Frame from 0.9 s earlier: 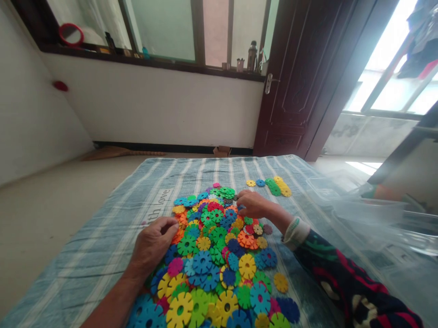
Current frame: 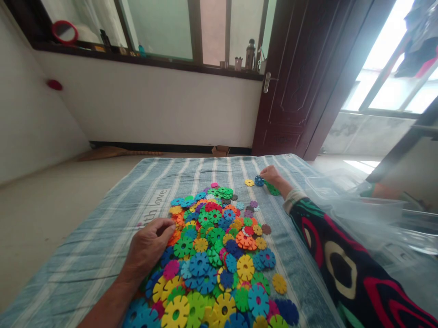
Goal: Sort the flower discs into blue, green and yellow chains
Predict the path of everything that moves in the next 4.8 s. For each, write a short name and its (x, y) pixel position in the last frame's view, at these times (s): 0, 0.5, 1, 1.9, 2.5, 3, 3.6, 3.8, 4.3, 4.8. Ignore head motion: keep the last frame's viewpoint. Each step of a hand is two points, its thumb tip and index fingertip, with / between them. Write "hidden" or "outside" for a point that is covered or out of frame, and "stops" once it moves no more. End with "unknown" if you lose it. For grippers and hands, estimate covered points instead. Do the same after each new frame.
yellow flower disc: (249, 182) (249, 182) (249, 182) (249, 182) (249, 182) (249, 182) (242, 182) (254, 184) (285, 190) (286, 192)
right hand: (263, 176)/(261, 178) (260, 184)/(252, 177) (256, 184)/(249, 178) (282, 189)/(281, 180) (283, 193)/(282, 183) (267, 188)/(263, 183) (248, 185)/(240, 186) (247, 186)/(237, 185) (286, 190)/(285, 178) (286, 196)/(288, 185)

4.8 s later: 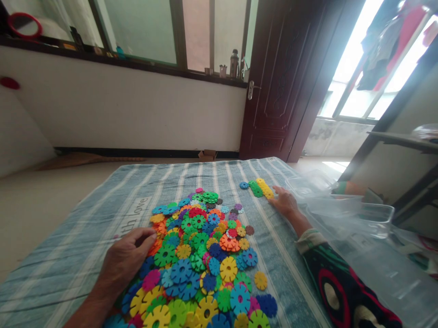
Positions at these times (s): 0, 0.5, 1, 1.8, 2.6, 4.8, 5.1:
pile of colorful flower discs: (194, 267) (194, 267) (194, 267) (194, 267) (194, 267) (187, 305) (190, 298)
left hand: (156, 236)/(156, 235) (156, 236)/(157, 235) (156, 236)/(156, 235) (156, 237)/(158, 236) (156, 237)/(158, 236) outside outside
right hand: (270, 198)/(271, 188) (269, 197)/(271, 189) (269, 197)/(271, 190) (245, 227)/(242, 225) (231, 285)/(229, 264) (252, 284)/(239, 275) (253, 279)/(238, 268)

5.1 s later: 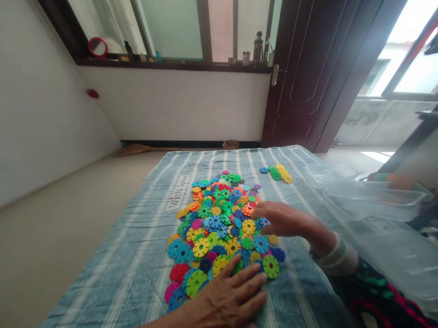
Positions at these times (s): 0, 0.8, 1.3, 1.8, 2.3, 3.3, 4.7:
pile of colorful flower discs: (219, 237) (220, 236) (222, 238) (220, 236) (219, 226) stops
green flower disc: hidden hidden hidden (243, 205) (260, 178) (275, 173) (273, 174)
left hand: (254, 327)/(267, 300) (232, 214)/(235, 204) (220, 208)/(223, 203) (205, 194)/(206, 192) (183, 192)/(183, 192) (188, 195)/(188, 195) (187, 197)/(188, 198)
right hand: (264, 231)/(253, 223) (263, 223)/(254, 216) (258, 213)/(255, 212) (243, 213)/(243, 207) (263, 177)/(262, 178) (279, 178)/(277, 173) (238, 194)/(235, 190)

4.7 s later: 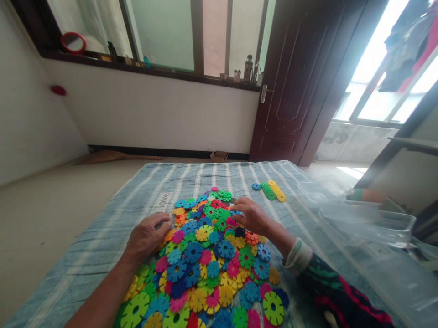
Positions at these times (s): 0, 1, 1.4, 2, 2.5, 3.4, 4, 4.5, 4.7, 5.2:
green flower disc: (231, 207) (271, 194) (272, 196) (272, 196) (272, 196) (272, 197) hidden hidden hidden hidden
green flower disc: hidden hidden hidden hidden hidden (222, 213) (273, 193) stops
right hand: (232, 218)/(229, 213) (273, 189)/(269, 191) (275, 192)/(271, 193) (273, 199)/(272, 195) (273, 198)/(272, 196) (223, 221)/(223, 216) (273, 190)/(270, 191) (276, 195)/(273, 191) (274, 199)/(272, 194) (254, 199)/(252, 198)

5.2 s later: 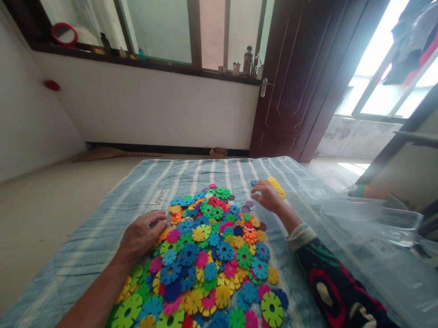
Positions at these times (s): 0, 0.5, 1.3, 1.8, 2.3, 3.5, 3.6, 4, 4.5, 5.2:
green flower disc: (217, 212) (218, 212) (272, 193) (273, 195) hidden (271, 195) stops
green flower disc: hidden hidden (225, 193) (225, 193) (225, 193) (221, 192) (225, 191) (282, 191) stops
right hand: (252, 196)/(251, 195) (218, 216)/(217, 214) (275, 191)/(272, 191) (275, 197)/(274, 193) (266, 195)/(265, 195) (219, 196)/(221, 190) (225, 194)/(227, 186) (279, 196)/(280, 187) (281, 199)/(280, 188) (283, 199)/(282, 192)

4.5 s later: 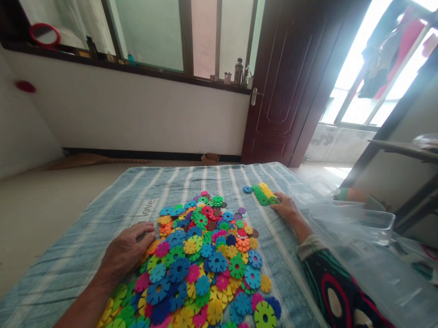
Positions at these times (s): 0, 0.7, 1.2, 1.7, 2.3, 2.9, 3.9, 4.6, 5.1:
green flower disc: (218, 201) (218, 201) (218, 201) (216, 204) (241, 210) (268, 216) (275, 201) stops
right hand: (273, 205)/(272, 195) (275, 205)/(274, 198) (254, 200)/(251, 198) (221, 205)/(213, 204) (236, 204)/(229, 204) (270, 214)/(265, 211) (277, 204)/(275, 196) (275, 205)/(275, 198) (248, 204)/(246, 203)

